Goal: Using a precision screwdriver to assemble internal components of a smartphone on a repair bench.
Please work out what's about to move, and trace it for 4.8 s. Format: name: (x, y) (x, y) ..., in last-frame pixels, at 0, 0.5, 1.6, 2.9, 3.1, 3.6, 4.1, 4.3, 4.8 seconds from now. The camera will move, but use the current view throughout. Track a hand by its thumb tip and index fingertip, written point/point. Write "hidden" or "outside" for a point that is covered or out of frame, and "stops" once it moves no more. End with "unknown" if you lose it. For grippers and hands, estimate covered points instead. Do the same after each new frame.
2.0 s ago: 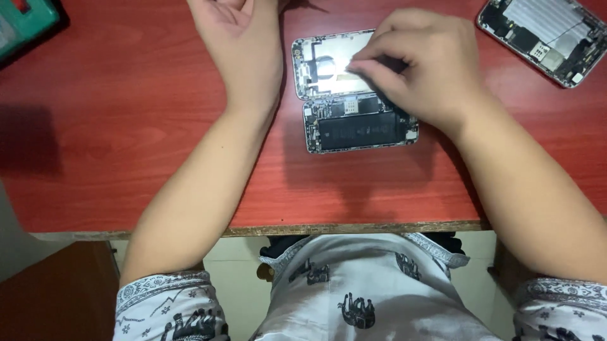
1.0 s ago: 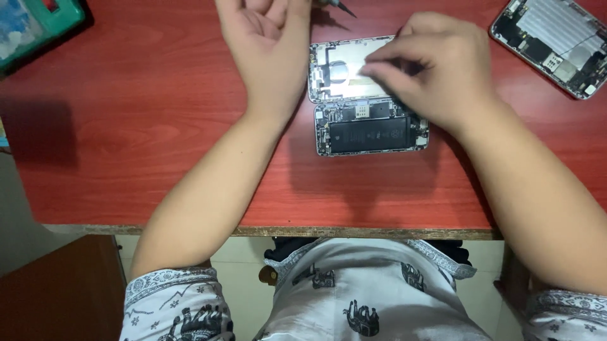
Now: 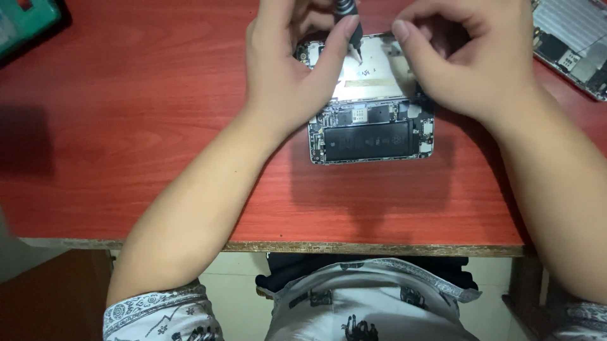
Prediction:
gray precision screwdriver: (345, 8) (340, 6) (347, 18) (399, 66) (406, 74) (413, 80) (417, 83) hidden hidden
left hand: (351, 22)/outside (352, 27)/outside (357, 38)/outside (402, 80)/(408, 31) (405, 86)/(421, 46) (411, 96)/(430, 47) (413, 98)/(435, 56) (421, 111)/(456, 90) (424, 111)/(458, 116)
right hand: (399, 26)/(399, 32) (364, 57)/(378, 60) (370, 60)/(379, 54) (426, 105)/(470, 111) (423, 114)/(467, 110) (423, 110)/(464, 112) (423, 109)/(462, 113) (434, 105)/(461, 111) (445, 107)/(461, 114)

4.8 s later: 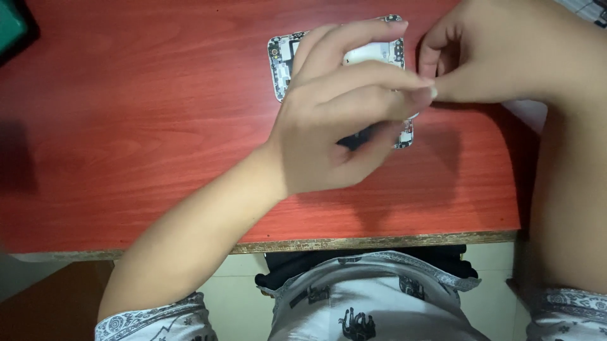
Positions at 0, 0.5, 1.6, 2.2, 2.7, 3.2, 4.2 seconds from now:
gray precision screwdriver: hidden hidden outside (319, 5) (322, 7) outside outside
left hand: (391, 99)/(423, 102) (421, 94)/(420, 115) (318, 14)/outside (336, 29)/outside (340, 32)/outside (322, 13)/outside (320, 13)/outside
right hand: (423, 93)/(441, 99) (425, 92)/(438, 100) (402, 82)/(424, 86) (381, 49)/(379, 55) (377, 55)/(370, 60) (337, 66)/(350, 48) (340, 53)/(351, 53)

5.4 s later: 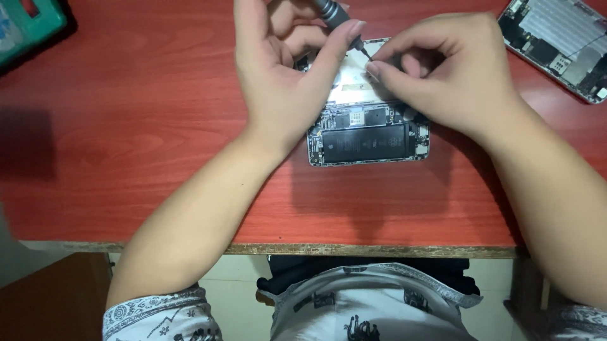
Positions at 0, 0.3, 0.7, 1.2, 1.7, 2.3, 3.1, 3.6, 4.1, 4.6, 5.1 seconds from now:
gray precision screwdriver: (331, 12) (334, 13) (332, 13) (347, 21) (349, 26) (435, 110) (436, 99) (465, 120) (475, 123) hidden hidden
left hand: (354, 30)/outside (358, 31)/outside (356, 30)/outside (365, 42)/outside (366, 45)/outside (433, 127)/(447, 81) (437, 119)/(446, 77) (485, 123)/(477, 116) (472, 114)/(479, 117) (453, 123)/(487, 131) (488, 142)/(485, 138)
right hand: (370, 64)/(375, 65) (368, 64)/(375, 65) (369, 63)/(375, 65) (367, 64)/(377, 70) (383, 66)/(384, 41) (443, 101)/(460, 120) (447, 100)/(461, 125) (455, 108)/(461, 124) (458, 110)/(462, 118) (451, 110)/(464, 121) (456, 111)/(481, 125)

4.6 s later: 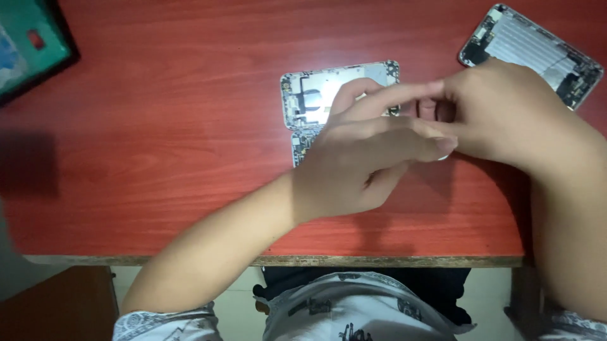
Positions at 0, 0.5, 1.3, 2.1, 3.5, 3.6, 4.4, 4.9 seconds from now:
gray precision screwdriver: hidden hidden (300, 50) (338, 53) (359, 83) (359, 82) (396, 113) (404, 119)
left hand: (418, 145)/(443, 155) (445, 164)/(441, 162) (303, 38)/(276, 22) (356, 76)/(314, 28) (372, 100)/(349, 51) (371, 99)/(346, 47) (397, 133)/(398, 83) (405, 139)/(411, 93)
right hand: (426, 128)/(439, 137) (430, 129)/(453, 142) (409, 129)/(451, 134) (368, 106)/(377, 97) (366, 109)/(378, 111) (367, 111)/(377, 111) (414, 120)/(429, 125) (423, 119)/(434, 125)

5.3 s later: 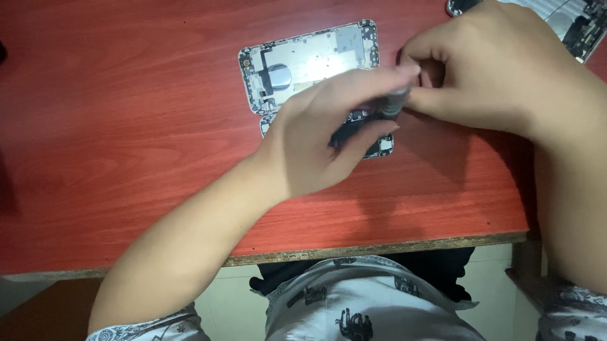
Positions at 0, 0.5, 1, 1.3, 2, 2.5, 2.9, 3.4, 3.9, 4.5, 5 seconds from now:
gray precision screwdriver: (393, 104) hidden hidden hidden (254, 30) (299, 23) (277, 15) (304, 46) (316, 60) (312, 65) (314, 67)
left hand: (389, 120)/(409, 81) (388, 135)/(416, 147) (426, 157)/(413, 163) (394, 139)/(406, 156) (291, 54)/outside (316, 47)/outside (307, 42)/outside (339, 77)/outside (340, 87)/(291, 23) (334, 90)/(295, 28) (335, 92)/(292, 28)
right hand: (420, 88)/(438, 94) (400, 94)/(424, 100) (388, 98)/(433, 99) (397, 93)/(425, 101) (381, 99)/(428, 99) (384, 98)/(430, 99) (359, 89)/(375, 75) (344, 89)/(353, 86) (355, 88)/(364, 82) (360, 91)/(365, 78) (355, 96)/(361, 89)

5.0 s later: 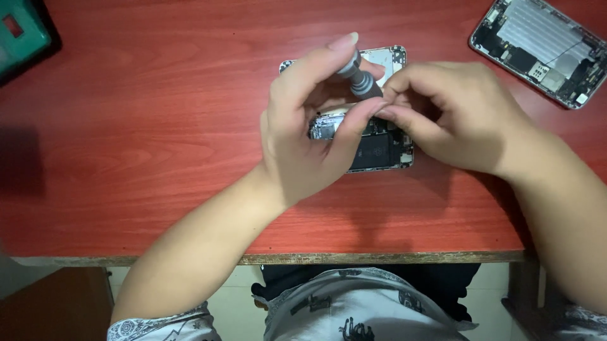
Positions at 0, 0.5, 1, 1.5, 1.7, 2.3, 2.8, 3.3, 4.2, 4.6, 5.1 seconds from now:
gray precision screwdriver: (360, 81) (367, 79) (411, 126) (410, 121) hidden hidden hidden (288, 23) (327, 43) (322, 36) (318, 32)
left hand: (375, 104)/(348, 47) (385, 106)/(345, 37) (411, 147)/(426, 99) (412, 144)/(424, 95) (429, 158)/(448, 143) (434, 163)/(438, 181) (420, 156)/(448, 170) (305, 35)/(263, 3) (344, 65)/(313, 18) (343, 57)/(297, 7) (340, 52)/(293, 9)
right hand: (384, 112)/(390, 105) (429, 78)/(446, 94) (428, 114)/(445, 119) (427, 114)/(451, 121) (432, 118)/(443, 122) (416, 116)/(440, 121) (431, 115)/(441, 118) (410, 121)/(448, 124) (393, 106)/(401, 104) (347, 100)/(360, 88) (354, 91)/(356, 91)

